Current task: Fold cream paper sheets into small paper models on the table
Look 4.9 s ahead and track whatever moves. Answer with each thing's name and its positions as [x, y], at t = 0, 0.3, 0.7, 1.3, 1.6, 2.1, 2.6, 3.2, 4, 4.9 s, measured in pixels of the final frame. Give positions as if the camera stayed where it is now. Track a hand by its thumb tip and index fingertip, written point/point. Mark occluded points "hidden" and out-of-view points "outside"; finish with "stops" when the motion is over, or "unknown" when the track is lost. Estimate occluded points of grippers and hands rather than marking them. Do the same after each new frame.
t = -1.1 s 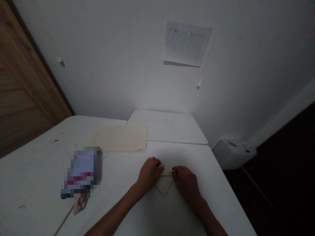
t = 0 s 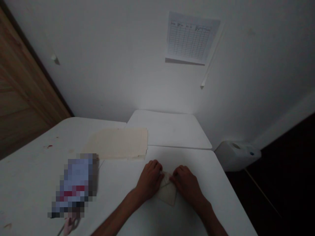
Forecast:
small folded cream paper: [167, 187] [167, 185] [167, 183] [169, 185] [169, 185] [170, 184] [170, 185] [163, 187] [164, 179] [163, 180]
left hand: [161, 174]/[162, 173] [161, 173]/[160, 170] [163, 170]/[161, 175] [164, 171]/[162, 178] [164, 171]/[163, 178] [163, 171]/[162, 178] [163, 172]/[163, 179] [163, 170]/[162, 175] [154, 179]/[156, 183] [153, 174]/[153, 179]
right hand: [173, 177]/[174, 177] [173, 174]/[173, 175] [172, 171]/[174, 171] [174, 171]/[173, 169] [174, 171]/[173, 169] [176, 171]/[174, 173] [180, 168]/[177, 175] [173, 178]/[173, 177] [176, 179]/[173, 181] [173, 173]/[173, 172]

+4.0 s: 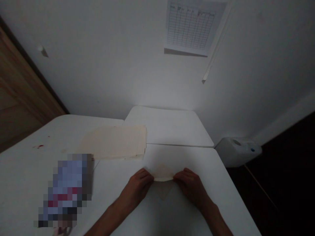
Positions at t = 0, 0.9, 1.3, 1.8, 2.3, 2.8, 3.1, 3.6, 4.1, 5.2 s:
left hand: [153, 180]/[155, 185] [152, 175]/[152, 180] [151, 174]/[152, 178] [151, 183]/[166, 180] [156, 180]/[164, 178] [160, 175]/[164, 176] [160, 175]/[164, 175] [160, 175]/[164, 175] [160, 177]/[165, 175] [160, 184]/[165, 179]
right hand: [176, 179]/[173, 182] [173, 173]/[173, 172] [173, 173]/[173, 171] [173, 173]/[174, 171] [177, 172]/[177, 174] [173, 189]/[167, 177] [172, 186]/[167, 175] [178, 189]/[175, 178] [180, 184]/[177, 181] [181, 185]/[174, 178]

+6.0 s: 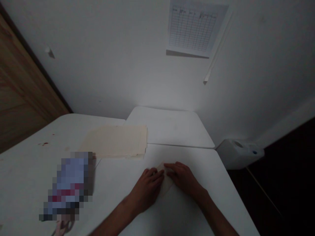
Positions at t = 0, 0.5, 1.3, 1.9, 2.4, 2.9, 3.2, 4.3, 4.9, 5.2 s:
left hand: [160, 185]/[166, 180] [158, 184]/[166, 179] [155, 185]/[163, 177] [146, 190]/[154, 179] [152, 188]/[164, 176] [160, 174]/[164, 175] [163, 173]/[163, 175] [165, 174]/[167, 170] stops
right hand: [170, 173]/[164, 165] [166, 174]/[164, 163] [165, 175]/[164, 161] [166, 175]/[164, 162] [165, 174]/[164, 163] [172, 177]/[168, 175] [174, 187]/[166, 179] [174, 190]/[166, 176] [183, 191]/[176, 176] [178, 186]/[172, 175]

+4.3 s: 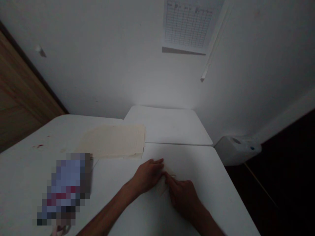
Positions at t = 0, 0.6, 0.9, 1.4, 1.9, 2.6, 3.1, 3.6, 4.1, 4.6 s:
small folded cream paper: [162, 180] [164, 180] [163, 179] [162, 179] [162, 178] [161, 176] [162, 176] [165, 166] [164, 174] [164, 175]
left hand: [163, 173]/[165, 169] [162, 173]/[164, 169] [161, 173]/[165, 169] [161, 173]/[166, 167] [155, 171]/[158, 167] [152, 175]/[155, 171] [152, 172]/[154, 168] [152, 169]/[157, 168] [155, 178]/[159, 176] [158, 172]/[161, 171]
right hand: [173, 189]/[164, 175] [181, 189]/[175, 174] [177, 184]/[170, 173] [171, 178]/[164, 166] [182, 192]/[173, 175] [173, 174]/[173, 171] [173, 171]/[171, 169] [177, 171]/[173, 171] [173, 178]/[171, 179] [171, 173]/[172, 177]

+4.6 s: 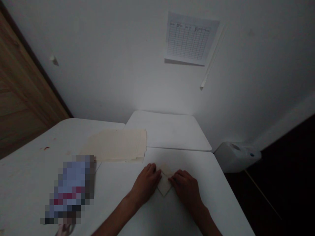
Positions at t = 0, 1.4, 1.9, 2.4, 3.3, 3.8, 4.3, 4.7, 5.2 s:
left hand: [159, 176]/[161, 175] [163, 169]/[162, 166] [165, 170]/[163, 158] [163, 169]/[164, 161] [164, 167]/[165, 168] [156, 174]/[155, 174] [156, 172]/[154, 176] [151, 173]/[155, 175] [165, 190]/[168, 180]
right hand: [172, 178]/[172, 182] [172, 175]/[171, 165] [172, 175]/[171, 166] [172, 174]/[171, 165] [173, 174]/[171, 171] [174, 173]/[174, 174] [175, 174]/[174, 174] [177, 174]/[173, 176] [179, 177]/[172, 176]

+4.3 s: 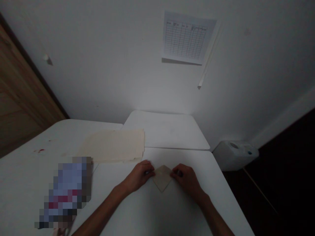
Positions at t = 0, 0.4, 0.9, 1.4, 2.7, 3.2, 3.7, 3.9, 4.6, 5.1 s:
left hand: [155, 172]/[152, 177] [149, 173]/[154, 176] [163, 190]/[167, 180] [163, 192]/[166, 183] [160, 193]/[168, 188] [161, 193]/[168, 189] [161, 192]/[169, 189] [162, 192]/[169, 190] [161, 192]/[166, 191] [160, 194]/[167, 185]
right hand: [173, 173]/[172, 173] [176, 174]/[172, 176] [178, 177]/[171, 176] [175, 177]/[172, 175] [172, 178]/[172, 176] [172, 179]/[171, 178] [173, 180]/[169, 179] [173, 181]/[166, 176] stops

